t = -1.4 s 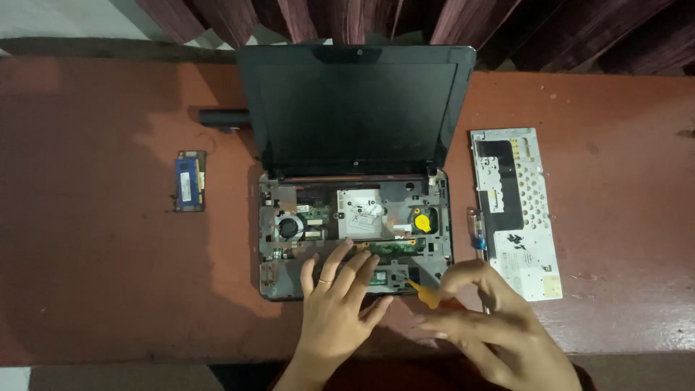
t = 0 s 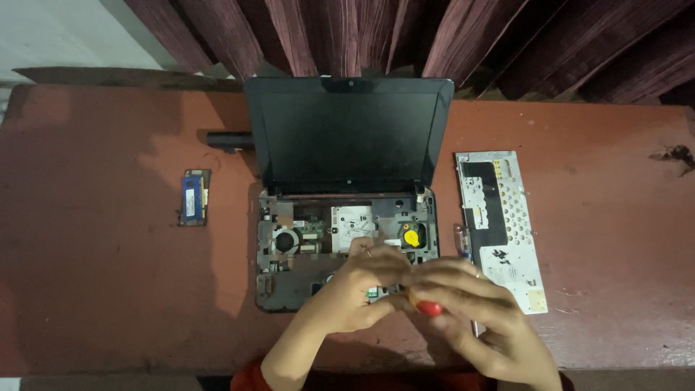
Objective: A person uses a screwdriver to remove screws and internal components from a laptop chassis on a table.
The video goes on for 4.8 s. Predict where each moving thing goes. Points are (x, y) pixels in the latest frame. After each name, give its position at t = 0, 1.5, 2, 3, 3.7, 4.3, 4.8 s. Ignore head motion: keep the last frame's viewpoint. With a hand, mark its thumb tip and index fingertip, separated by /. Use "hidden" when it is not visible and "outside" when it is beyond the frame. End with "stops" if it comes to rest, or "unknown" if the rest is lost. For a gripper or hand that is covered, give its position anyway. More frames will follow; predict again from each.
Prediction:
yellow screwdriver with red cap: (421, 304) (408, 306) (413, 308) (432, 297) (454, 298) (391, 312) (370, 310)
left hand: (414, 303)/(423, 288) (409, 314)/(422, 299) (409, 311)/(423, 305) (399, 303)/(405, 270) (400, 293)/(388, 289) (281, 302)/(288, 297) (295, 300)/(296, 296)
right hand: (430, 322)/(408, 288) (400, 338)/(397, 317) (421, 327)/(403, 299) (439, 314)/(432, 301) (452, 305)/(471, 304) (390, 314)/(402, 306) (370, 314)/(382, 307)

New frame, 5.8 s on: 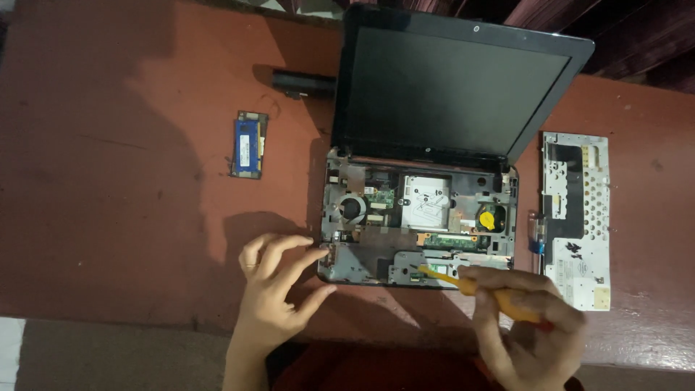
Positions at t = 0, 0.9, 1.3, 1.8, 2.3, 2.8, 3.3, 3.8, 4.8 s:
yellow screwdriver with red cap: (489, 295) (423, 293) (409, 315) (441, 297) (444, 298) (447, 292) (447, 292) (448, 292) (454, 288)
left hand: (335, 285)/(324, 254) (333, 281)/(327, 252) (335, 280)/(328, 248) (429, 302)/(445, 292) (421, 287)/(439, 278) (432, 299)/(435, 289) (420, 276)/(436, 274) (422, 285)/(431, 280) (388, 279)/(384, 256)
right hand: (481, 298)/(517, 297) (415, 311)/(436, 307) (406, 340)/(394, 320) (449, 294)/(434, 323) (452, 317)/(431, 291) (453, 318)/(436, 274) (468, 318)/(439, 292) (456, 312)/(436, 269) (467, 314)/(453, 312)

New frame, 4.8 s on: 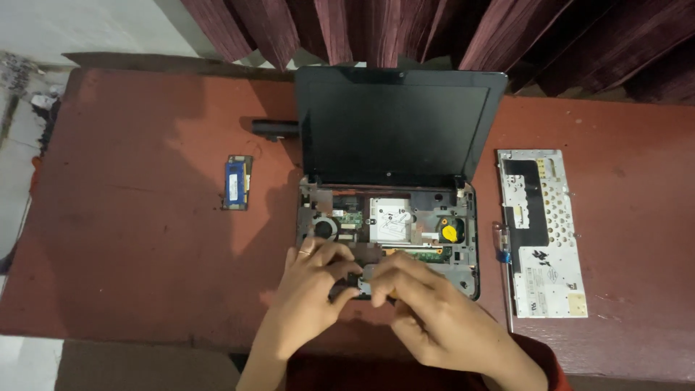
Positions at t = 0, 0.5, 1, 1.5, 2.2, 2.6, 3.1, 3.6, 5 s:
yellow screwdriver with red cap: (384, 287) (388, 286) (513, 273) (506, 283) (497, 268) stops
silver metal touchpad bracket: (368, 280) (368, 280) (368, 280) (368, 280) (368, 280) (403, 276) (359, 288) (268, 246) (270, 180)
left hand: (357, 293)/(354, 272) (359, 286)/(352, 280) (331, 285)/(332, 282) (331, 284)/(330, 281) (358, 307)/(346, 270) (375, 302)/(363, 271) (333, 294)/(339, 281) (260, 234)/(262, 243) (279, 250)/(282, 207)
right hand: (401, 311)/(382, 307) (403, 293)/(385, 302) (517, 263)/(541, 222) (495, 257)/(497, 230) (419, 301)/(431, 268) (423, 304)/(433, 272) (389, 323)/(411, 283) (328, 344)/(321, 327) (361, 322)/(366, 281)

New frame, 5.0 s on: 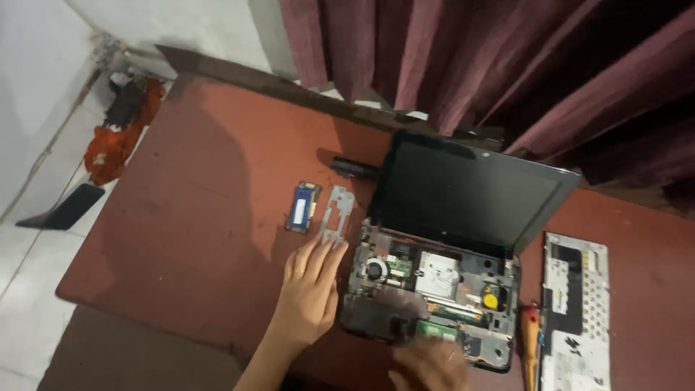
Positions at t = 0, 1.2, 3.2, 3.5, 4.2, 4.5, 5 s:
gray laptop upper chassis frame: (430, 300) (594, 318) (657, 345) (661, 348) stops
left hand: (332, 284)/(345, 245) (325, 276)/(326, 255) unknown
right hand: (391, 369)/(405, 332) (542, 370)/(596, 317) (603, 330)/(648, 327) (607, 331)/(655, 328) (513, 353)/(530, 316) (514, 346)/(534, 323) (526, 358)/(543, 333)

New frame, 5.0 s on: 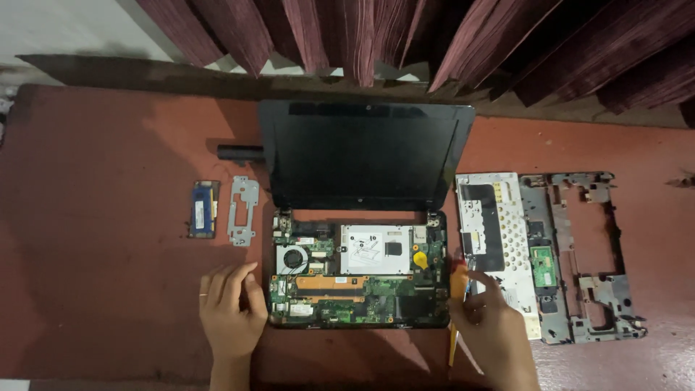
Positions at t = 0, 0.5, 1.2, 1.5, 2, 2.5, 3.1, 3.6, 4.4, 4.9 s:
yellow screwdriver with red cap: (457, 295) (471, 290) (434, 290) (438, 284) (443, 290) (439, 289) (446, 293) (442, 297) (454, 289) (452, 290)
left hand: (246, 275)/(255, 267) (352, 295)/(361, 270) (394, 306)/(398, 266) (393, 299)/(401, 267) (432, 282)/(444, 277) (450, 306)/(444, 283) (439, 286)/(448, 270) (440, 299)/(439, 275) (448, 287)/(451, 271) (442, 294)/(453, 281)
right hand: (454, 305)/(469, 276) (453, 303)/(501, 282) (415, 296)/(441, 283) (447, 304)/(439, 284) (437, 304)/(419, 284) (447, 298)/(441, 262) (454, 305)/(447, 262) (432, 311)/(430, 277) (445, 300)/(440, 264) (433, 322)/(436, 270)

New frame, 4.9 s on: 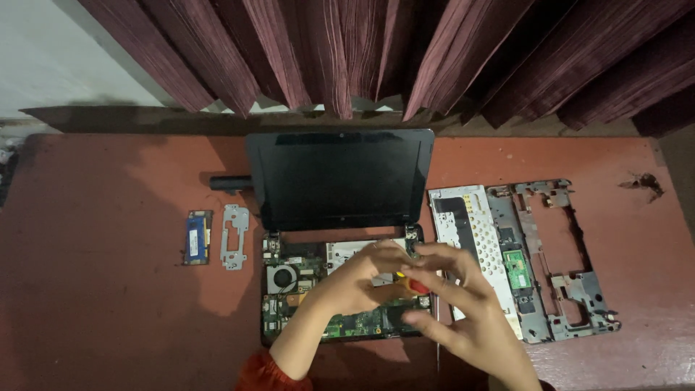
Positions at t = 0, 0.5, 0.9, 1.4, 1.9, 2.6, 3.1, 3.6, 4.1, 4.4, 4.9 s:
yellow screwdriver with red cap: (414, 283) (421, 278) (420, 272) (430, 283) (446, 285) (366, 273) (460, 248) (478, 244) (488, 232) (479, 240) (431, 244)
left hand: (417, 296)/(426, 284) (417, 285)/(424, 274) (419, 288)/(419, 278) (388, 288)/(389, 277) (352, 289)/(349, 285) (192, 300)/(195, 297) (172, 288)/(175, 275) (174, 274)/(167, 267) (177, 262)/(177, 265) (157, 258)/(166, 254) (380, 286)/(379, 260)
right hand: (406, 319)/(404, 269) (425, 294)/(417, 259) (427, 287)/(422, 251) (436, 296)/(436, 276) (459, 297)/(464, 289) (376, 279)/(382, 275) (468, 246)/(501, 232) (483, 236)/(519, 222) (486, 218)/(494, 225) (490, 240)/(523, 229) (430, 248)/(435, 242)

